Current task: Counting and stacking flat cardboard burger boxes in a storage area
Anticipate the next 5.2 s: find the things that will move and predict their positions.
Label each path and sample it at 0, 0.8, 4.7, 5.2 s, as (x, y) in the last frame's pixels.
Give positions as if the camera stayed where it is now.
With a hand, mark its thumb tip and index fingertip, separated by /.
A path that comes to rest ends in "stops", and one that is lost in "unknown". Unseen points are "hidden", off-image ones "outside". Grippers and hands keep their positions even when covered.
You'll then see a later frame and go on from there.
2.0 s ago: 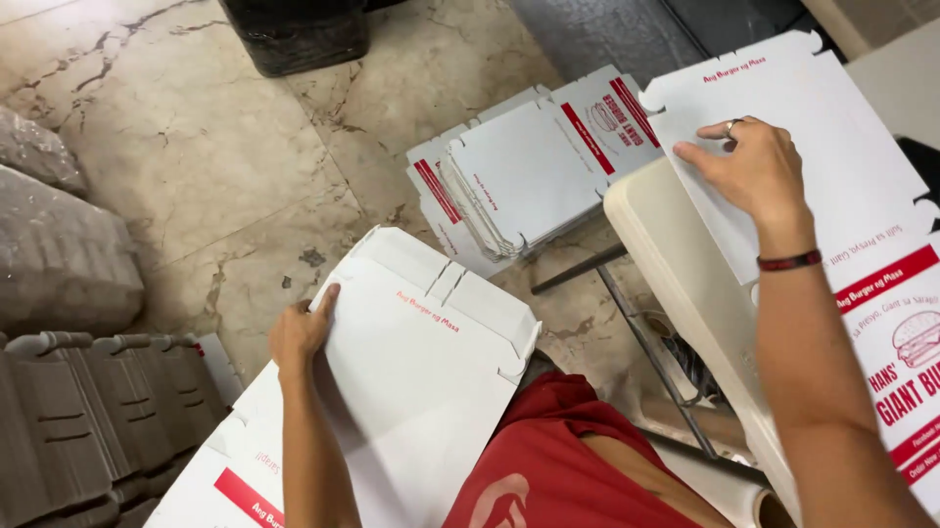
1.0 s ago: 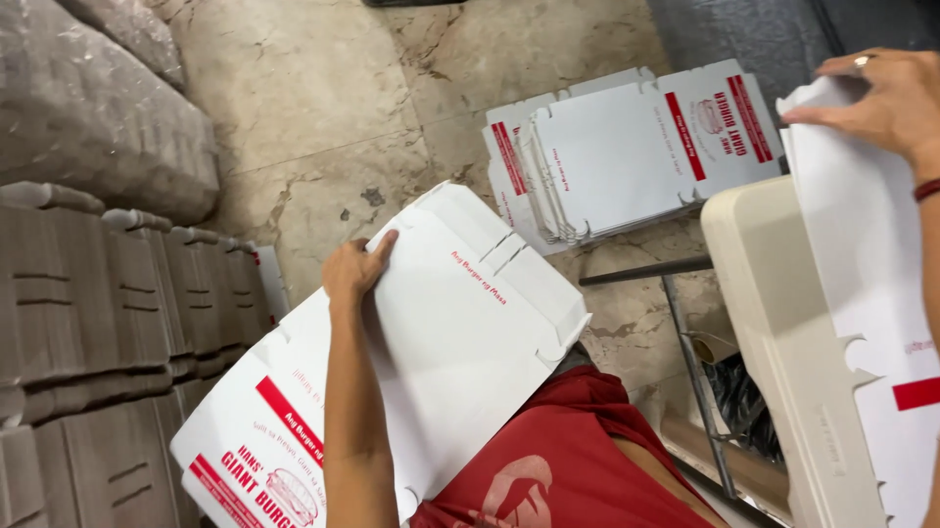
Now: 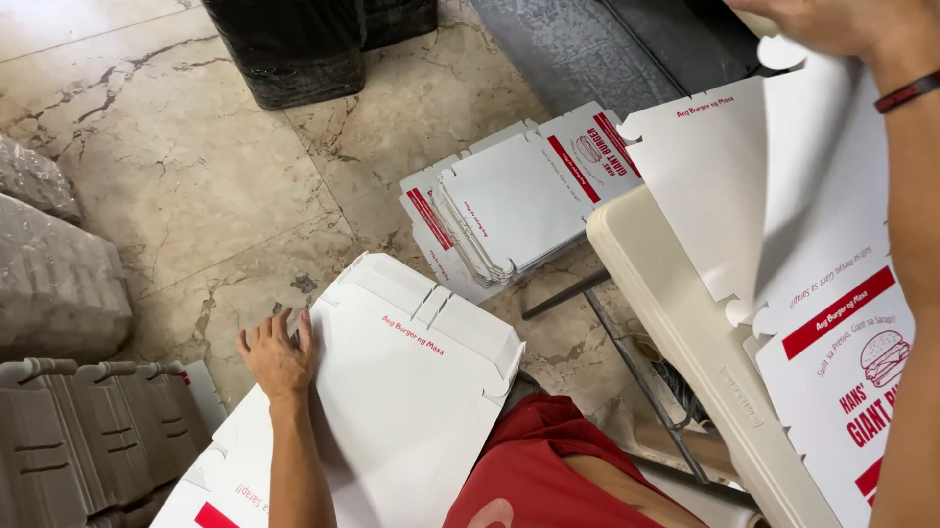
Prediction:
stack of flat white burger boxes: (338, 440) (325, 451) outside (299, 480)
thin bunch of flat white burger boxes: (830, 279) (800, 316) (203, 415) hidden
left hand: (305, 315)/(291, 311) (333, 314)/(313, 304) outside outside
right hand: outside/(787, 26) (641, 138)/(702, 139) (213, 96)/(259, 108) (317, 250)/(333, 251)

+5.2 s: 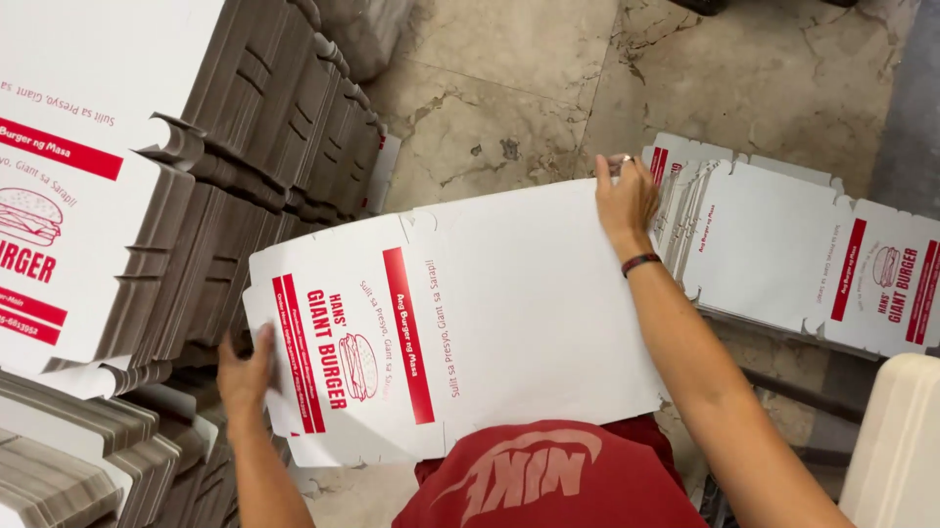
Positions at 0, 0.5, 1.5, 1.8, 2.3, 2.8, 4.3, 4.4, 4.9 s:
stack of flat white burger boxes: (463, 326) (485, 326) (552, 371) (522, 417) (246, 284) outside (15, 92) (18, 97) (50, 60)
left hand: (272, 326)/(229, 336) (306, 338)/(308, 332) (249, 420)/(240, 386) (240, 432)/(256, 410) (56, 436)/(85, 415) outside (106, 345)/outside (102, 346)/(7, 374) (104, 330)/(26, 355)
right hand: (598, 158)/(605, 169) (636, 223)/(642, 221) (876, 332)/(884, 257) (816, 335)/(831, 283) (526, 59)/(537, 67) outside outside outside outside

